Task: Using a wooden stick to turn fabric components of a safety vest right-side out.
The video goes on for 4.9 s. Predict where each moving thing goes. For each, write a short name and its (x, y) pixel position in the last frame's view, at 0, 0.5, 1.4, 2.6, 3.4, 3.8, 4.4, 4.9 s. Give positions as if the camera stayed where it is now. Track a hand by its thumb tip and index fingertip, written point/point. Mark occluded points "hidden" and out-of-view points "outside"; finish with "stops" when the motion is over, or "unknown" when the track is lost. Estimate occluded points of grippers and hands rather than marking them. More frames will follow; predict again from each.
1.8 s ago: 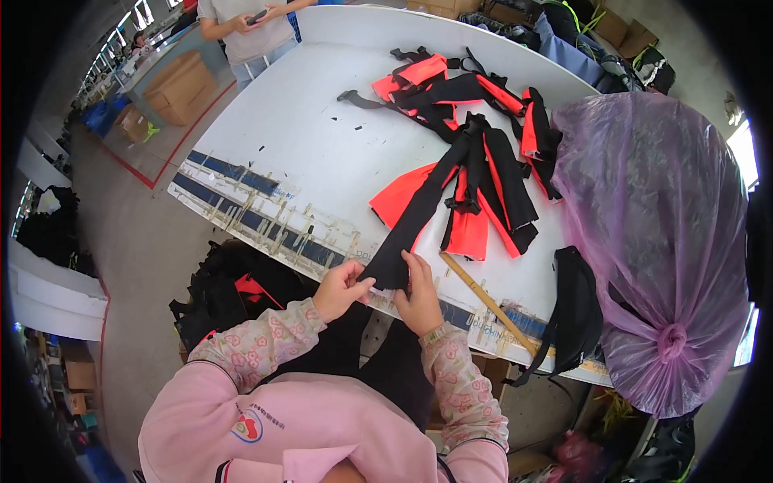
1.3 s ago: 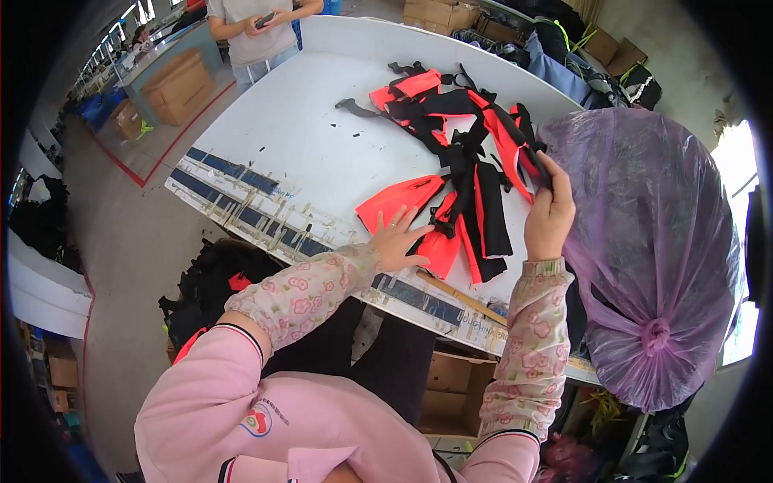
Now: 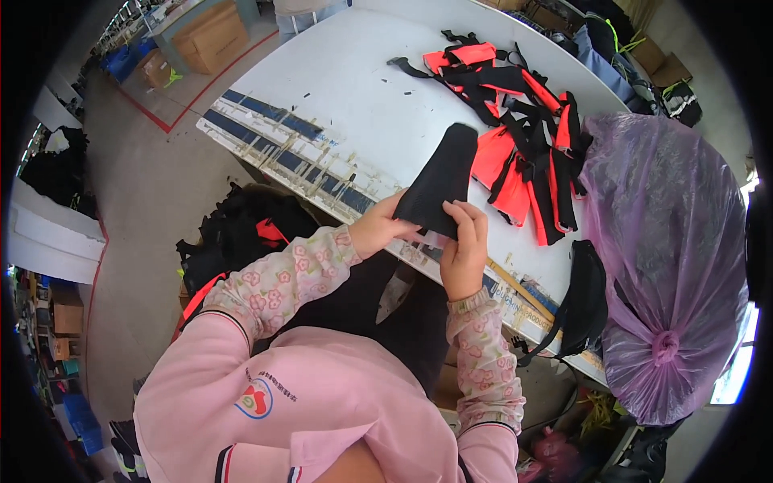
black and orange fabric sleeve with buckle strap: (440, 184) (431, 222) (422, 226) (426, 235) (423, 233) (427, 234) (425, 232) (428, 240)
wooden stick: (522, 291) (522, 291) (522, 291) (522, 291) (499, 268) (479, 285) (446, 337) (428, 299)
left hand: (419, 227)/(428, 197) (405, 255)/(414, 256) (408, 266)/(418, 275) (408, 275)/(421, 276) (418, 272)/(426, 279) (420, 271)/(430, 278) (420, 272)/(428, 278) (421, 286)/(425, 296)
right hand: (461, 242)/(452, 208) (438, 275)/(441, 246) (426, 277)/(435, 254) (411, 236)/(433, 204) (530, 309)/(532, 307) (508, 347)/(505, 346) (461, 381)/(452, 389) (426, 303)/(415, 316)

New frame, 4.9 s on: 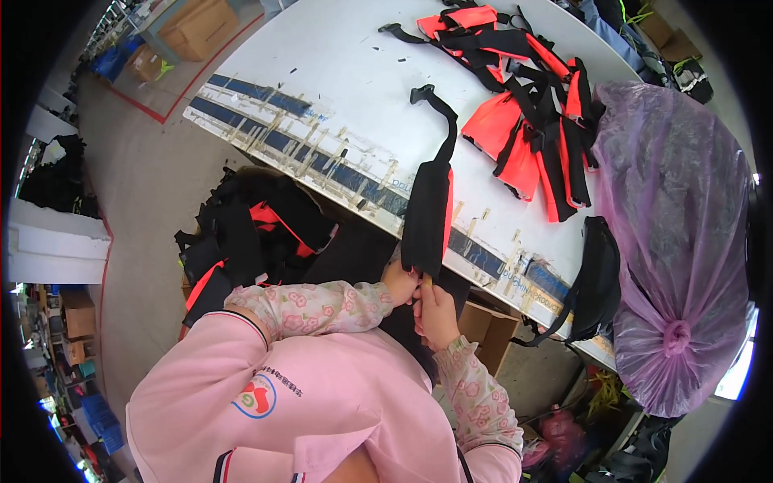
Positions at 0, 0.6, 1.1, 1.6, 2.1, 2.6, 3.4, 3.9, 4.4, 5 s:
black and orange fabric sleeve with buckle strap: (428, 217) (435, 212) (438, 216) (374, 134) (407, 168) (402, 172) (405, 170) (425, 165) (440, 189) (443, 202)
wooden stick: (428, 283) (441, 303) (432, 275) (450, 258) (518, 245) stops
gray foam pad: hidden hidden hidden hidden hidden (624, 207) (605, 208) (462, 278) (437, 242) hidden
left hand: (421, 267)/(425, 277) (427, 258)/(437, 266) (431, 262)/(435, 272) (383, 187)/(398, 195) (402, 212)/(409, 224) (397, 218)/(402, 231) (400, 217)/(410, 228) (429, 208)/(438, 215) (443, 241)/(450, 243) (434, 259)/(444, 254)
right hand: (426, 286)/(415, 300) (439, 323)/(426, 333) (431, 274)/(419, 286) (479, 311)/(482, 311) (626, 239)/(624, 241) (644, 218)/(652, 214) (612, 243)/(609, 248) (508, 332)/(508, 305) (464, 262)/(467, 237) (427, 267)/(432, 262)

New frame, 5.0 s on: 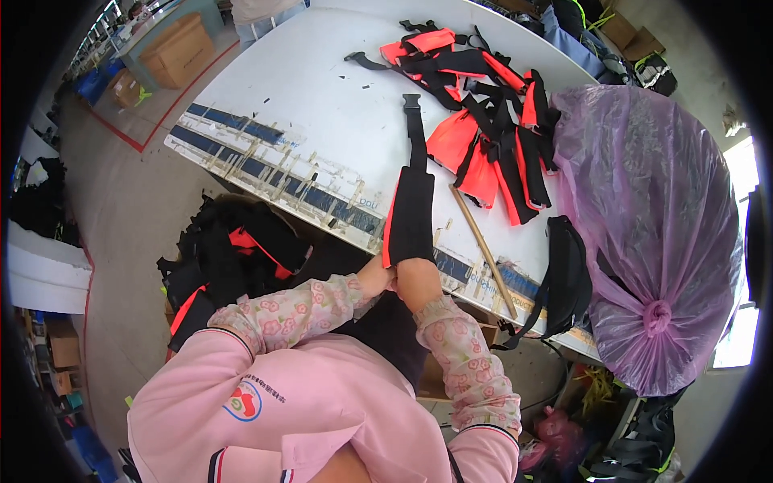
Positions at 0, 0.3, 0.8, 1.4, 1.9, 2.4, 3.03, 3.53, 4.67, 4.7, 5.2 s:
black and orange fabric sleeve with buckle strap: (409, 216) (409, 220) (407, 213) (394, 214) (391, 215) (387, 228) (227, 268) (249, 219) stops
black and orange fabric sleeve with buckle strap: (477, 175) (477, 175) (477, 175) (477, 175) (477, 175) (477, 175) (477, 175) (478, 174) (431, 196) (441, 192) (580, 80)
left hand: (404, 270)/(414, 265) (396, 269)/(406, 265) (399, 266)/(406, 271) (384, 262)/(389, 268) (379, 262)/(382, 268) (379, 269)/(379, 276) (247, 293)/(258, 301) (281, 285)/(281, 297) (406, 203)/(407, 198) (406, 194)/(407, 188) (449, 181)/(446, 153)
right hand: (398, 278)/(403, 273) (390, 274)/(392, 270) (393, 266)/(398, 277) (388, 271)/(385, 241) (385, 268)/(387, 244) (379, 206)/(395, 177) (454, 248)/(457, 234) (486, 201)/(491, 181) (445, 236)/(449, 219) (459, 227)/(461, 212) (613, 147)/(608, 125)

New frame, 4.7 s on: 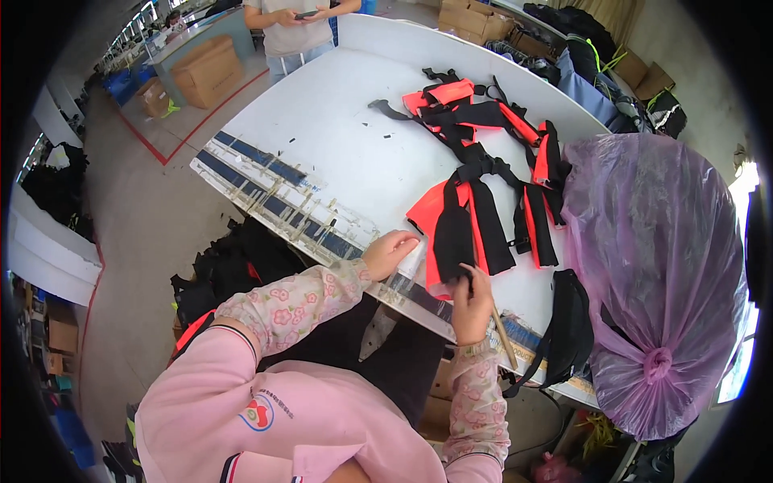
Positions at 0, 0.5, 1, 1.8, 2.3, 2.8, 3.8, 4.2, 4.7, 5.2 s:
black and orange fabric sleeve with buckle strap: (449, 249) (581, 150) (542, 145) (665, 120) (393, 258) (404, 244) (395, 271) stops
orange and black fabric sleeve: (429, 206) (460, 198) (451, 194) (470, 186) stops
orange and black fabric sleeve with zipper: (489, 233) (489, 233) (489, 233) (479, 251) (477, 240) stops
left hand: (417, 246)/(419, 240) (459, 234)/(458, 206) (445, 213)/(451, 207) (471, 263)/(482, 238) (375, 309)/(390, 293) (369, 265)/(389, 266) (377, 306)/(384, 306) (374, 303)/(384, 303) (379, 306)/(391, 310) (382, 305)/(394, 305)
right hand: (465, 282)/(467, 267) (609, 213)/(606, 191) (575, 162)/(565, 165) (680, 144)/(665, 120) (403, 291)/(404, 279) (411, 296)/(410, 267) (397, 315)/(398, 296) (397, 315)/(396, 294) (395, 313)/(397, 296) (397, 284)/(422, 254)

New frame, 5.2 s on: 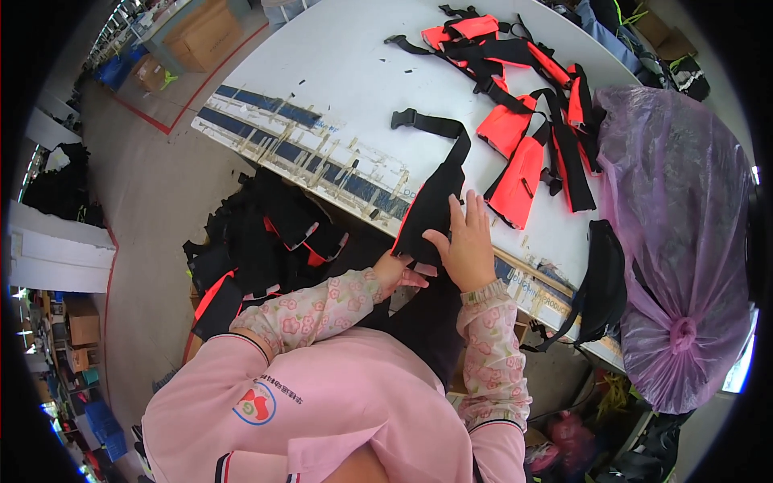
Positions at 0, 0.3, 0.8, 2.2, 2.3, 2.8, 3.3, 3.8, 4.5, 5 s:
wooden stick: (522, 267) (522, 267) (508, 257) (446, 311) (443, 298) (435, 282) (433, 293) (432, 270) (510, 242) (496, 246)
black and orange fabric sleeve with buckle strap: (430, 214) (426, 212) (421, 209) (434, 224) (436, 223) (431, 223) (432, 216) (431, 212) (437, 174) (428, 173)
left hand: (414, 253)/(426, 253) (419, 259)/(428, 263) (412, 252)/(424, 258) (431, 270)/(438, 277) (432, 268)/(437, 276) (433, 276)/(440, 280) (429, 258)/(438, 269) (428, 258)/(438, 263) (436, 210)/(445, 216) (415, 209)/(421, 218)
right hand: (433, 230)/(460, 196) (392, 216)/(422, 179) (539, 279)/(541, 263) (449, 336)/(439, 351) (441, 318)/(431, 331) (440, 286)/(427, 299) (431, 318)/(418, 327) (432, 276)/(419, 287) (542, 282)/(550, 275) (636, 267)/(635, 262)

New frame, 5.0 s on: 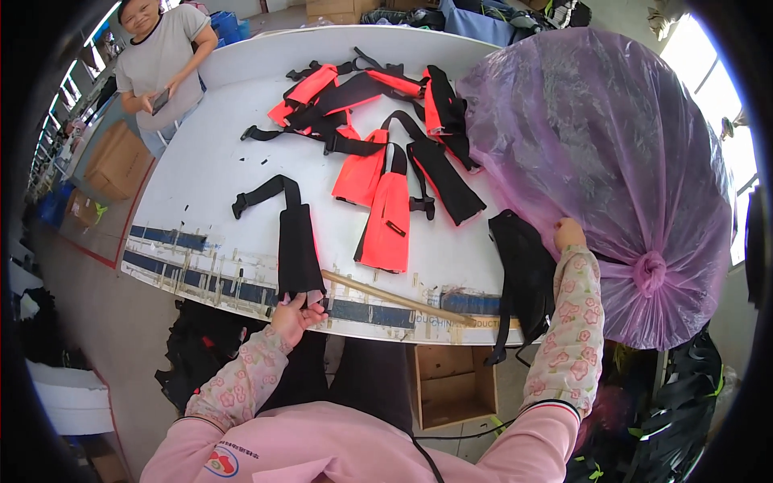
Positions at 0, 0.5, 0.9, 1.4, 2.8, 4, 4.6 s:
gray foam pad: hidden (532, 195) (528, 186) (409, 271) (406, 303) stops
left hand: (301, 291)/(310, 296) (292, 294)/(304, 299) (304, 297)/(317, 299) (310, 287)/(326, 290) (307, 286)/(320, 289) (303, 288)/(320, 290) (311, 299)/(327, 301)
right hand: (559, 230)/(558, 225) (542, 189)/(558, 184) (538, 179)/(540, 182) (410, 296)/(410, 294) unknown

